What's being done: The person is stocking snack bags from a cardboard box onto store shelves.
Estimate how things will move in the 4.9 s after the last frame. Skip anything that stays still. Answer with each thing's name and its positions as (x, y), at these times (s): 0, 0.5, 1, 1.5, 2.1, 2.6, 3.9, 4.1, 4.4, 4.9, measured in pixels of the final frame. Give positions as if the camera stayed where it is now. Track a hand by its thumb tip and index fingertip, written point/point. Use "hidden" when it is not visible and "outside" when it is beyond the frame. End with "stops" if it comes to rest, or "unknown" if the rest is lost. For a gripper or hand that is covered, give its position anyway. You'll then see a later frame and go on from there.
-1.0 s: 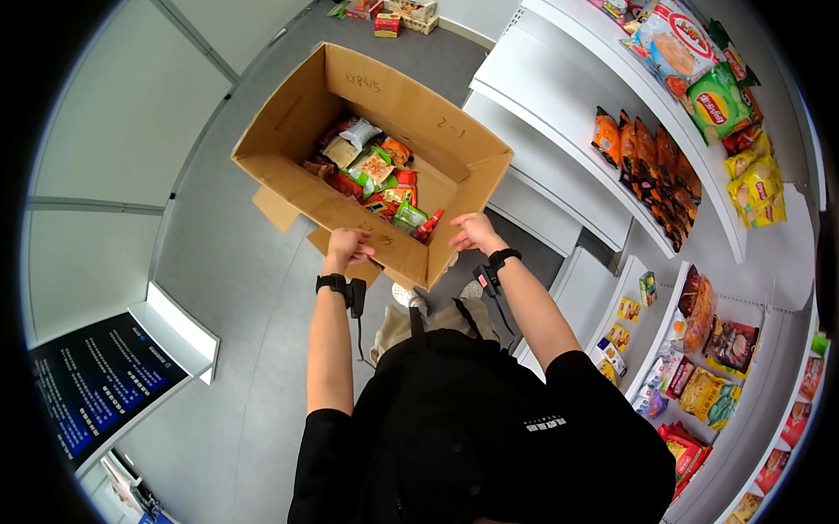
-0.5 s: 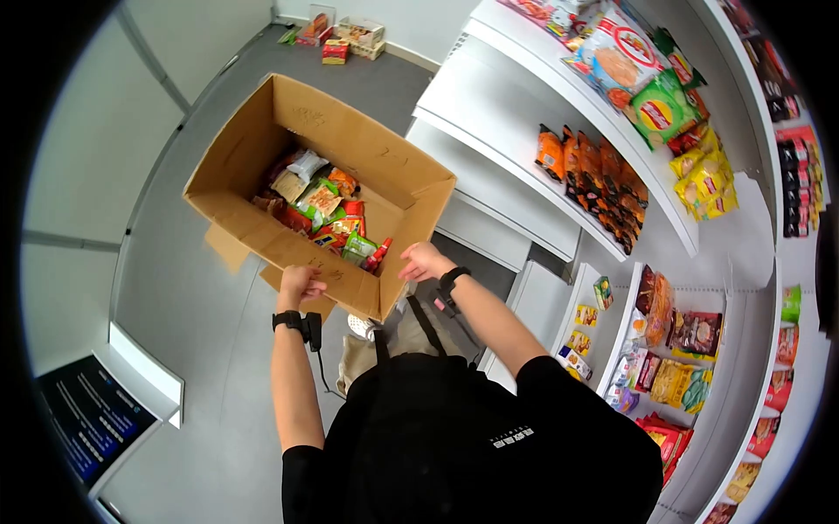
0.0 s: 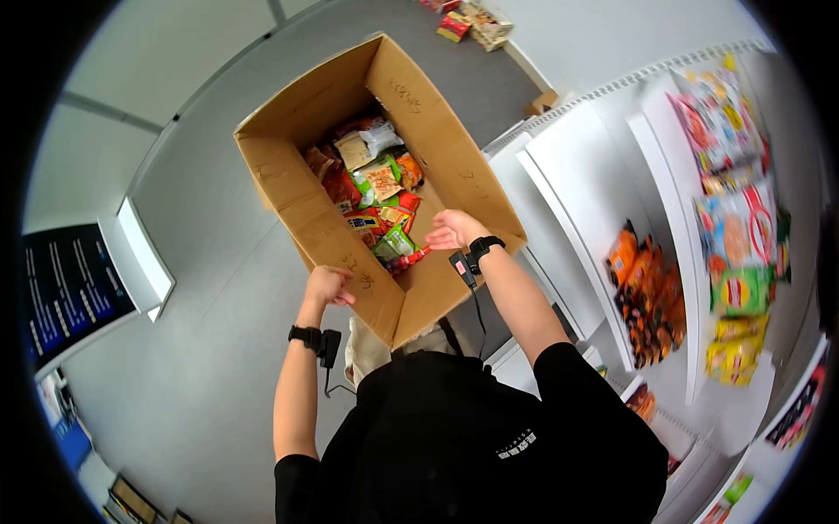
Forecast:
red-orange snack bag with barcode: (400, 210) (400, 210) (397, 214) (420, 204) (437, 266) (500, 266) (569, 152) (575, 153) stops
left hand: (341, 283)/(353, 279) (337, 275)/(348, 277) (342, 271)/(351, 276) (341, 275)/(351, 276) (410, 263)/(424, 262) (479, 282)/(477, 253) (390, 241)/(389, 232) (369, 240)/(372, 234) (344, 243)/(339, 235) (340, 232)/(321, 232)
right hand: (435, 217)/(435, 225) (406, 192)/(410, 197) (403, 205)/(408, 206) (419, 201)/(419, 204) (471, 285)/(457, 269) (523, 307)/(515, 284) (588, 165)/(581, 166) (600, 171)/(579, 183) (583, 205)/(569, 219) (482, 199)/(466, 212)

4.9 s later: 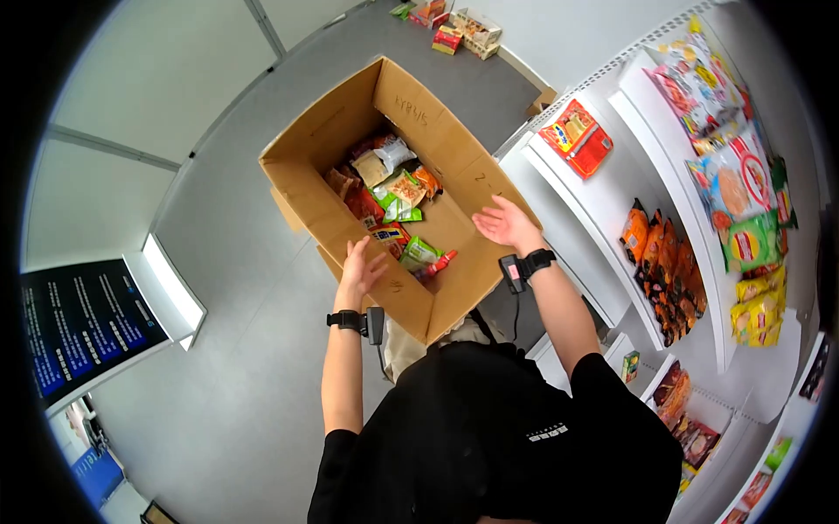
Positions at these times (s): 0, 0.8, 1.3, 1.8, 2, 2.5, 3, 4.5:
red snack bag with yellow and blue label: (389, 238) (389, 238) (381, 240) (410, 193) (448, 199) (507, 254) (545, 229) (581, 146)
left hand: (369, 238)/(350, 242) (348, 228)/(350, 235) (352, 229)/(357, 231) (370, 234)/(369, 233) (415, 230)/(398, 207) (485, 258)/(486, 242) (524, 231)/(524, 219) (439, 228)/(436, 222)
right hand: (495, 195)/(482, 210) (398, 227)/(400, 227) (389, 228)/(392, 227) (428, 199)/(432, 200) (480, 202)/(481, 205) (556, 242)/(550, 232) (563, 270)/(550, 248) (591, 160)/(590, 167)

